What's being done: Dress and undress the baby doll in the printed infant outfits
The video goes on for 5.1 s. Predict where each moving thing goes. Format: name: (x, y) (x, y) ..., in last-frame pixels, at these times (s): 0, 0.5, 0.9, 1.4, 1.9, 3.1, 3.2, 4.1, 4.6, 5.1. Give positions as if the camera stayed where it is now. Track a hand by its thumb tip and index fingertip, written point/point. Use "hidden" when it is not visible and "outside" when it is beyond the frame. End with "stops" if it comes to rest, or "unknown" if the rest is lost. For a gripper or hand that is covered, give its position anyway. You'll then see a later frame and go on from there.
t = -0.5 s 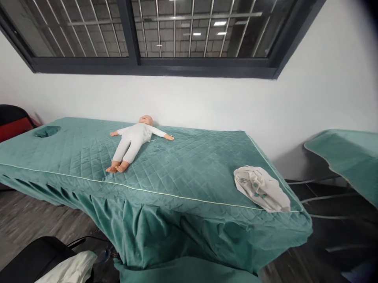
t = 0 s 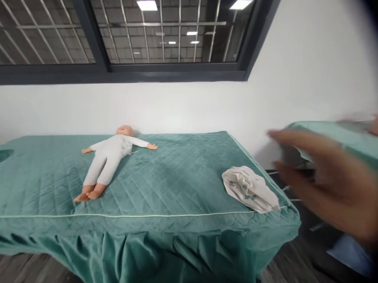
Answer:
white printed baby top: (249, 189) (231, 182) (170, 162) (163, 166) (167, 170) (167, 169) (168, 170) (171, 172) (172, 169) (165, 160)
white printed baby pants: hidden hidden hidden hidden (159, 156) (194, 159) (193, 160) (216, 166) (233, 170) (233, 170)

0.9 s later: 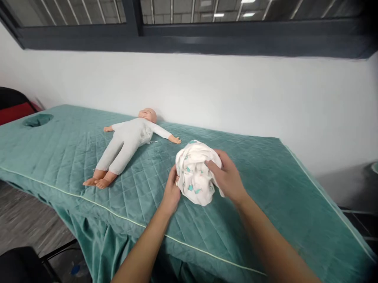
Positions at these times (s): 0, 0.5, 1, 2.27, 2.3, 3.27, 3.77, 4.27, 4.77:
white printed baby top: (196, 171) (186, 174) (189, 180) (189, 177) (189, 177) (193, 183) (196, 183) (200, 193) (215, 203)
white printed baby pants: hidden hidden (187, 171) (243, 189) (242, 190) (313, 237) outside stops
left hand: (182, 175)/(181, 164) (174, 168)/(173, 160) (175, 168)/(179, 165) (164, 164)/(174, 161) (164, 164)/(174, 161) (172, 168)/(174, 161) (177, 163)/(180, 161) (196, 163)/(212, 168) (197, 153)/(211, 153)
right hand: (205, 162)/(205, 155) (188, 172)/(185, 159) (193, 170)/(193, 169) (249, 169)/(246, 167) (245, 169)/(241, 168) unknown

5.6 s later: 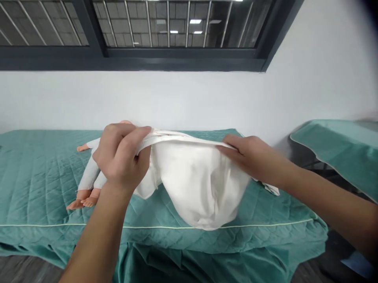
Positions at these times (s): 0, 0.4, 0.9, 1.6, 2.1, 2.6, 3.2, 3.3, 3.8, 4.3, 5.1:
white printed baby top: (195, 175) (199, 159) (201, 168) (204, 177) (197, 175) (196, 175) (195, 173) (195, 173) (195, 173) (195, 173) (193, 162)
left hand: (145, 137)/(148, 130) (154, 148)/(158, 140) (155, 152)/(155, 149) (158, 153)/(157, 153) (186, 168)/(182, 161) (184, 161)/(178, 153) (180, 160)/(174, 150) (180, 160)/(174, 150) (179, 161)/(172, 151) (178, 161)/(171, 150) (179, 149)/(173, 140)
right hand: (221, 148)/(226, 156) (243, 151)/(237, 148) (242, 152)/(248, 150) (235, 149)/(232, 147) (194, 167)/(201, 160) (196, 159)/(204, 154) (200, 158)/(210, 150) (201, 157)/(210, 150) (202, 159)/(210, 148) (199, 157)/(208, 147) (197, 147)/(204, 141)

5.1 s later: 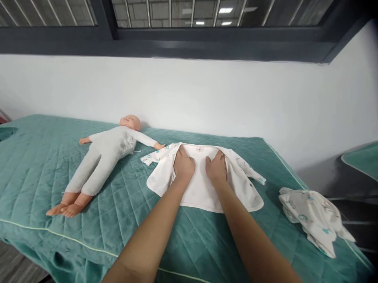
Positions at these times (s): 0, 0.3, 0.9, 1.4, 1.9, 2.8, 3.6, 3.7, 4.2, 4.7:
white printed baby top: (202, 176) (202, 178) (200, 176) (201, 177) (195, 177) (202, 178) (210, 179) (209, 180) (212, 178) (214, 178)
left hand: (187, 157)/(181, 145) (190, 157)/(182, 149) (193, 160)/(182, 153) (195, 170)/(185, 160) (160, 177)/(157, 165) (150, 160)/(149, 151) (159, 173)/(158, 170) (161, 176)/(159, 176) (184, 196)/(190, 190) (186, 194)/(187, 193)
right hand: (209, 157)/(219, 150) (206, 157)/(216, 152) (205, 157)/(215, 153) (199, 166)/(209, 159) (196, 179)/(202, 168) (172, 153)/(174, 151) (186, 155)/(186, 152) (186, 154)/(186, 152) (193, 153)/(196, 149) (195, 160)/(195, 153)

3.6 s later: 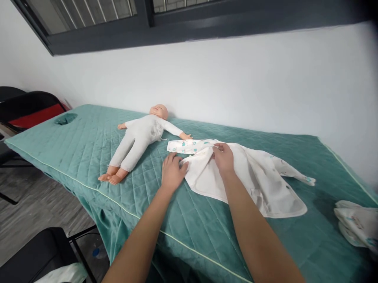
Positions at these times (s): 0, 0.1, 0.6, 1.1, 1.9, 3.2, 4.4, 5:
left hand: (185, 162)/(183, 160) (187, 165)/(184, 165) (209, 188)/(217, 183) (212, 186)/(212, 186) (190, 177)/(191, 168) (202, 181)/(207, 177) stops
right hand: (214, 148)/(214, 145) (214, 146)/(214, 145) (221, 147)/(225, 143) (223, 155)/(224, 147) (203, 151)/(202, 143) (296, 171)/(304, 178) (305, 169)/(307, 165) (267, 168)/(268, 162)

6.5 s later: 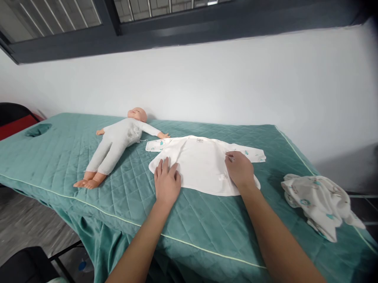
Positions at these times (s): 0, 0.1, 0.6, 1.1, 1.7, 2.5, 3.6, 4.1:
left hand: (176, 173)/(177, 164) (176, 173)/(178, 165) (176, 172)/(172, 160) (175, 172)/(171, 159) (174, 172)/(171, 157) (175, 164)/(172, 153) (173, 142)/(173, 138) (174, 141)/(175, 139)
right hand: (229, 157)/(226, 156) (231, 155)/(229, 154) (225, 156)/(225, 150) (215, 158)/(226, 147) (227, 148)/(225, 147) (220, 147)/(219, 139) (180, 154)/(184, 146) (178, 147)/(178, 140)

